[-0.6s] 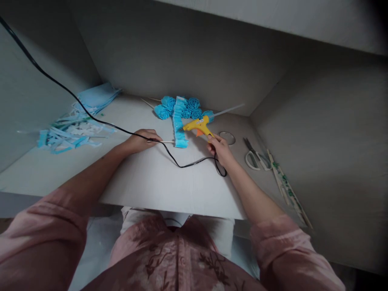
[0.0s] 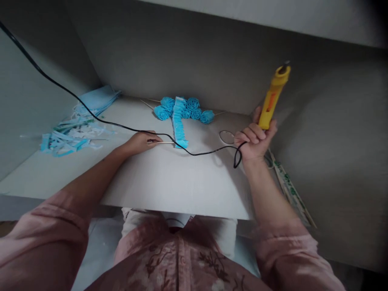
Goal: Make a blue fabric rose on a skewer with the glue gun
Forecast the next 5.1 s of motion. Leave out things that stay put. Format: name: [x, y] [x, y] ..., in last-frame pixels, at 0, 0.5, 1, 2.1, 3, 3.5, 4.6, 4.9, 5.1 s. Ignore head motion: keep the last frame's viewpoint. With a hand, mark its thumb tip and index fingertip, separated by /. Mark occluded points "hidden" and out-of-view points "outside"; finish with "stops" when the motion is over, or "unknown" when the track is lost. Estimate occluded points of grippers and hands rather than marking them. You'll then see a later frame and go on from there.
yellow hot glue gun: [274, 94] [208, 119] [200, 125] [199, 121] [216, 112] [197, 123] [198, 124] [230, 102] [204, 116]
right hand: [275, 112]/[259, 116] [213, 129]/[210, 132] [205, 132]/[205, 135] [204, 133]/[204, 137] [222, 123]/[215, 133] [205, 134]/[205, 140] [205, 133]/[204, 138] [235, 119]/[223, 126] [212, 127]/[212, 134]

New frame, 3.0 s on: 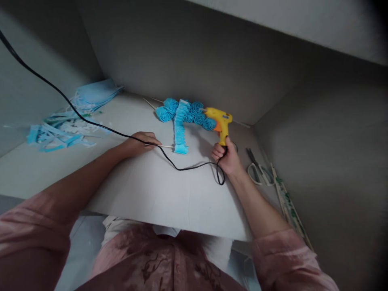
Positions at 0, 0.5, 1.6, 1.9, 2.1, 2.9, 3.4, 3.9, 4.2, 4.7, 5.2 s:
yellow hot glue gun: [221, 121] [200, 130] [200, 131] [237, 113] [208, 124] [199, 126] [208, 121] [230, 118] [230, 117] [229, 117] [225, 117]
right hand: [226, 134]/[217, 142] [207, 142]/[206, 148] [207, 141]/[206, 146] [241, 131]/[226, 137] [216, 137]/[213, 143] [205, 139]/[204, 145] [217, 134]/[211, 139] [238, 130]/[222, 136] [237, 131]/[224, 134] [236, 131]/[224, 134] [232, 130]/[223, 137]

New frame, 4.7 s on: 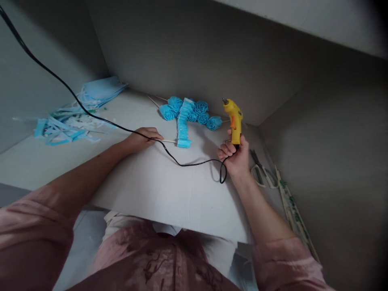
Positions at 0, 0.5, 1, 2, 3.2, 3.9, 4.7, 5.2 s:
yellow hot glue gun: [234, 116] [230, 116] [226, 120] [210, 129] [204, 135] [227, 122] [207, 132] [227, 121]
wooden skewer with ruffled blue fabric strip: [183, 136] [183, 135] [183, 132] [185, 144] stops
right hand: [241, 130]/[229, 133] [238, 130]/[228, 136] [234, 131]/[226, 138] [220, 138]/[215, 141] [215, 143]/[215, 150] [239, 133]/[228, 139] [217, 141]/[215, 146] [238, 134]/[227, 139]

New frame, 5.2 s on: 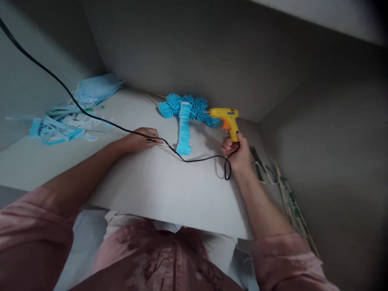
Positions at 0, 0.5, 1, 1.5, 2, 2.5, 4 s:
yellow hot glue gun: [227, 118] [208, 127] [208, 126] [220, 119] [208, 123] [203, 127] [219, 110]
right hand: [238, 130]/[227, 136] [217, 137]/[216, 140] [216, 136]/[215, 141] [232, 131]/[221, 135] [217, 134]/[214, 142] [210, 139]/[209, 142] [230, 121]/[222, 125]

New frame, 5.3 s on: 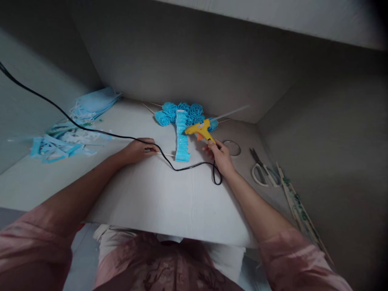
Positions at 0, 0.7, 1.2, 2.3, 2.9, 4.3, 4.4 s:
yellow hot glue gun: [201, 129] [226, 119] [223, 121] [215, 125] [216, 124] [211, 134] [207, 138]
right hand: [207, 139]/[205, 144] [235, 131]/[225, 134] [233, 132]/[223, 135] [225, 134]/[218, 139] [226, 134]/[221, 140] [225, 145]/[221, 151] [220, 147]/[219, 154]

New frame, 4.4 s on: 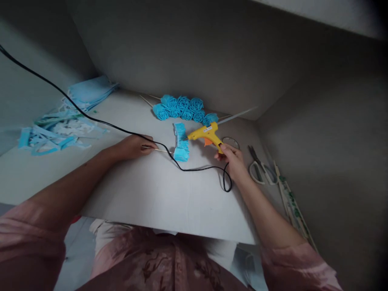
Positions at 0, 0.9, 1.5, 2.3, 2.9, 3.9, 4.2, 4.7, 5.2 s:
right hand: [220, 143]/[218, 150] [213, 146]/[212, 151] [218, 146]/[215, 151] [221, 145]/[218, 151] [216, 147]/[216, 153] [223, 144]/[222, 148] [217, 147]/[213, 146] [218, 147]/[215, 147] [215, 147]/[210, 147]

